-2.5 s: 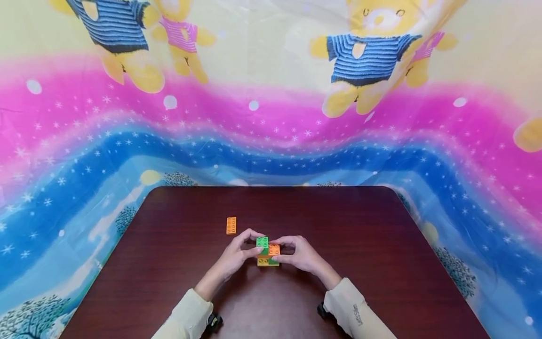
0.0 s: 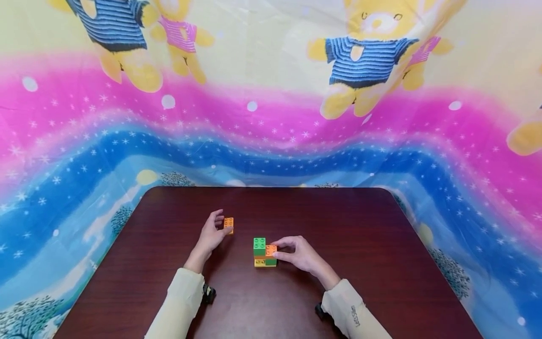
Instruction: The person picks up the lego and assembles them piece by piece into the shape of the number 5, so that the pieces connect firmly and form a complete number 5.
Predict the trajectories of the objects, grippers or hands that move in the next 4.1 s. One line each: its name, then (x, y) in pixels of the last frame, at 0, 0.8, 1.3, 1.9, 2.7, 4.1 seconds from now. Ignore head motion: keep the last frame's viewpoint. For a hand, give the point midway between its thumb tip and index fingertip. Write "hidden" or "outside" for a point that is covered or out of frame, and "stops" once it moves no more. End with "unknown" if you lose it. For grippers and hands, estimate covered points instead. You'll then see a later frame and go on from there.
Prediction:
flat orange lego plate: (229, 225) (231, 225) (234, 227) (235, 225) (243, 222) (261, 234)
left hand: (229, 219) (233, 226) (234, 229) (235, 228) (244, 226) (261, 238)

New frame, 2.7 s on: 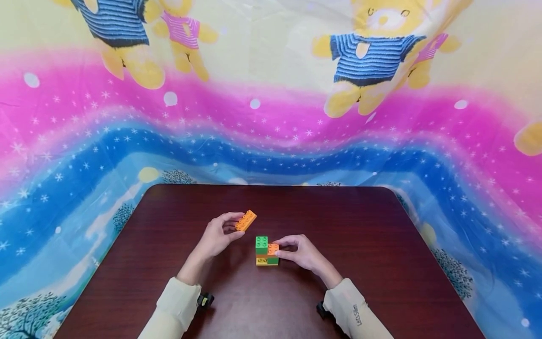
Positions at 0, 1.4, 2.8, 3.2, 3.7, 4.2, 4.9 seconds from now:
flat orange lego plate: (246, 221) (264, 234) (267, 240) stops
left hand: (246, 225) (263, 237) (266, 242) stops

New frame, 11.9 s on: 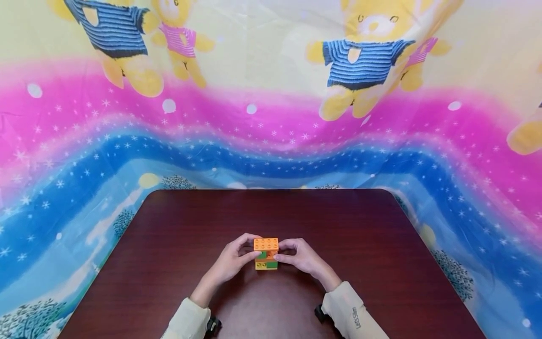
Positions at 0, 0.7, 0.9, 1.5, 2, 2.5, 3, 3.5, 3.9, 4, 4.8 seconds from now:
green square lego brick: (263, 255) (261, 251) (262, 250) (261, 244) (262, 242) (262, 238) (262, 235) (262, 230) stops
flat orange lego plate: (266, 244) (266, 240) (266, 238) (266, 233) (266, 231) (266, 227) (266, 223) (267, 221) stops
yellow, green and orange lego stack: (267, 263) (267, 262) (267, 261) (267, 258) (267, 257) (267, 254) (268, 252) (268, 249) stops
left hand: (264, 247) (263, 242) (264, 240) (263, 236) (263, 234) (264, 230) (264, 227) stops

